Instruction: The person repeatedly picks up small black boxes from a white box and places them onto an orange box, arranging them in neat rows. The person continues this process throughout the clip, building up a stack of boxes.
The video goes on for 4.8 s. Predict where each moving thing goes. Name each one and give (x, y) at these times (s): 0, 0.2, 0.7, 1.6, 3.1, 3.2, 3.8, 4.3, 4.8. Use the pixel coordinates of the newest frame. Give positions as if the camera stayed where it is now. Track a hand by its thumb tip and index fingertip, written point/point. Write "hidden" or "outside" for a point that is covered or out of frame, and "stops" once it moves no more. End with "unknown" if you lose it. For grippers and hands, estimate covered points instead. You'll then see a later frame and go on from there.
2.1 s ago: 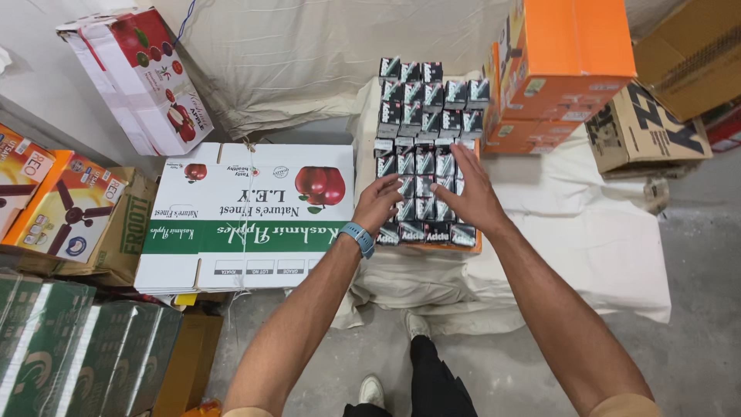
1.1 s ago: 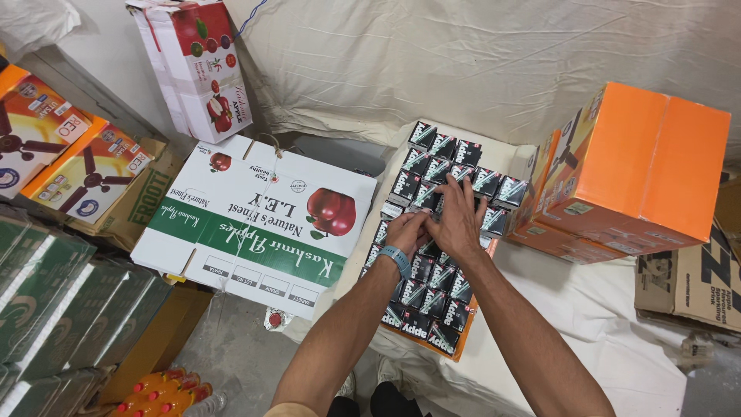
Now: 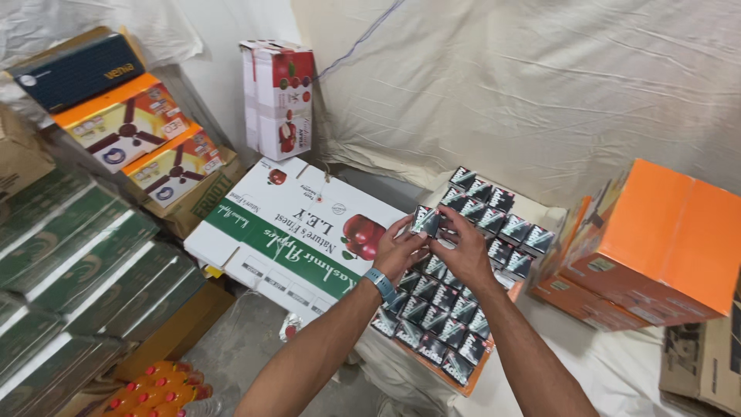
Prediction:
small black Appy carton: (426, 221) (363, 216) (53, 346) outside hidden hidden hidden hidden hidden
left hand: (427, 234)/(416, 217) (366, 224)/(357, 200) (100, 336)/(88, 305) outside unknown
right hand: (430, 243)/(441, 208) (376, 236)/(380, 195) (119, 338)/(98, 291) outside unknown

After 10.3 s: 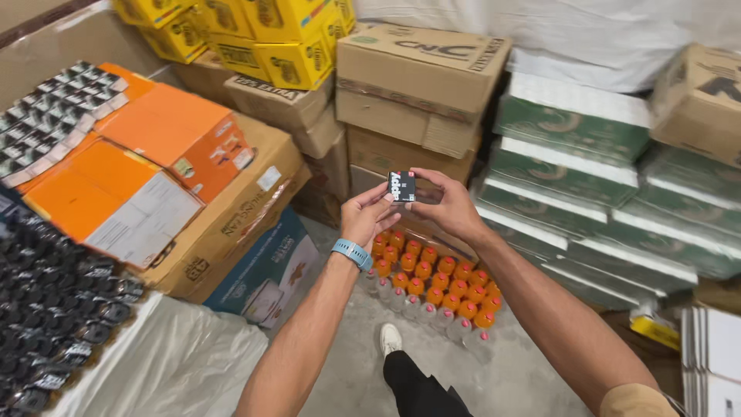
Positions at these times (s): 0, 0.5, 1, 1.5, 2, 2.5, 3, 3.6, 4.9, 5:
small black Appy carton: (402, 186) (238, 126) (151, 109) (130, 83) (122, 90) (119, 91) (123, 88) (123, 88) hidden hidden
left hand: (394, 197)/(388, 185) (237, 138)/(231, 133) (154, 122)/(150, 121) (136, 83)/(128, 101) (138, 92)/(129, 109) (138, 96)/(132, 107) (152, 102)/(143, 92) (194, 128)/(201, 92) outside outside
right hand: (407, 206)/(409, 169) (253, 142)/(243, 111) (166, 123)/(153, 94) (152, 101)/(138, 77) (146, 107)/(134, 94) (142, 106)/(131, 97) (156, 86)/(148, 73) (226, 118)/(232, 95) outside outside

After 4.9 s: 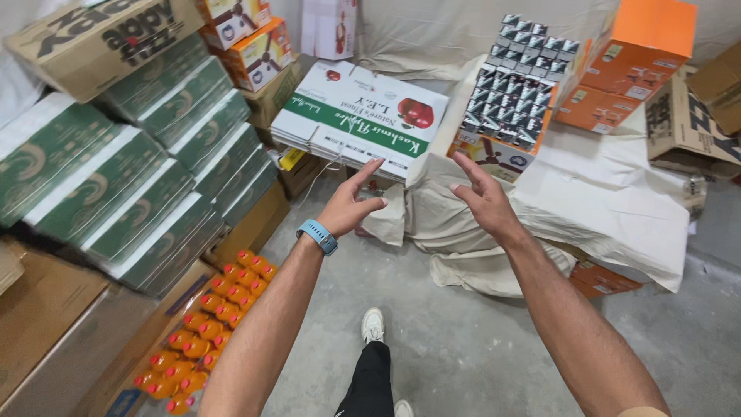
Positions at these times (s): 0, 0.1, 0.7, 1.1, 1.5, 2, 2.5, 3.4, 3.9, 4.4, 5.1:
small black Appy carton: (570, 47) (570, 47) (570, 47) (570, 47) (570, 47) (567, 52) (564, 35) (344, 71) (113, 233) outside outside
left hand: (387, 203)/(385, 158) (408, 184)/(407, 141) (482, 104)/(489, 75) (525, 79)/(531, 56) (553, 75)/(550, 61) (574, 77)/(552, 67) (552, 49)/(543, 43) (343, 86)/(328, 80) (126, 249)/(101, 250) outside outside
right hand: (452, 189)/(455, 154) (475, 176)/(479, 142) (532, 116)/(546, 94) (568, 89)/(583, 72) (572, 72)/(585, 56) (561, 75)/(572, 52) (564, 53)/(577, 31) (354, 89)/(345, 60) (145, 240)/(102, 216) outside outside

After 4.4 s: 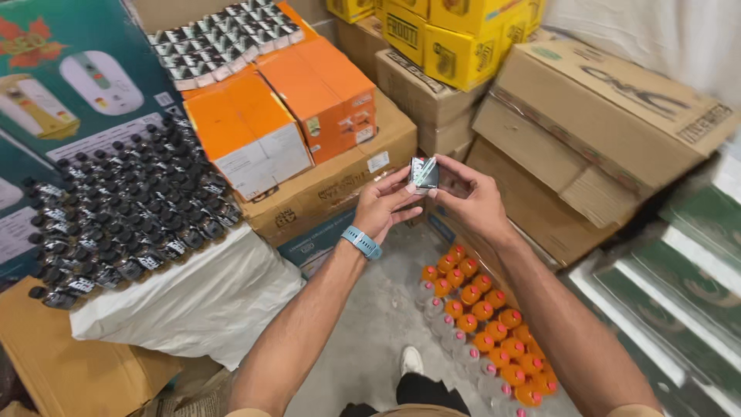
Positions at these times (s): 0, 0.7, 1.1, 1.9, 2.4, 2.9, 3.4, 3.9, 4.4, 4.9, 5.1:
small black Appy carton: (425, 173) (273, 88) (265, 58) (292, 7) (278, 6) (282, 1) (282, 1) (282, 1) hidden hidden hidden
left hand: (416, 185)/(410, 166) (273, 103)/(269, 96) (265, 74)/(261, 68) (309, 22)/(293, 16) (302, 14)/(286, 14) (307, 21)/(293, 4) (313, 31)/(308, 11) (352, 90)/(371, 63) (476, 237)/(525, 215) outside outside
right hand: (429, 195)/(437, 156) (283, 109)/(283, 77) (273, 78)/(273, 46) (301, 26)/(298, 4) (292, 26)/(286, 6) (301, 12)/outside (330, 20)/outside (393, 90)/(410, 68) (522, 300)/(574, 285) outside unknown

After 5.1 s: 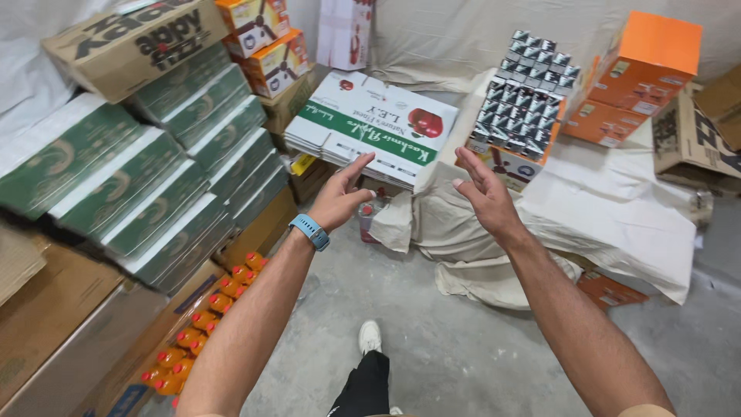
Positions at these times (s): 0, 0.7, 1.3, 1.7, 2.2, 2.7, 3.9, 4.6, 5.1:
small black Appy carton: (560, 60) (560, 60) (560, 60) (560, 60) (556, 59) (510, 48) (122, 262) outside outside
left hand: (375, 195)/(375, 151) (485, 106)/(499, 78) (544, 80)/(545, 61) (560, 75)/(551, 66) (552, 65)/(540, 58) (505, 61)/(493, 45) (144, 278)/(94, 281) outside outside
right hand: (454, 185)/(459, 147) (549, 121)/(568, 101) (570, 91)/(585, 78) (556, 84)/(568, 65) (558, 73)/(567, 48) (515, 60)/(517, 35) (155, 266)/(97, 241) outside outside

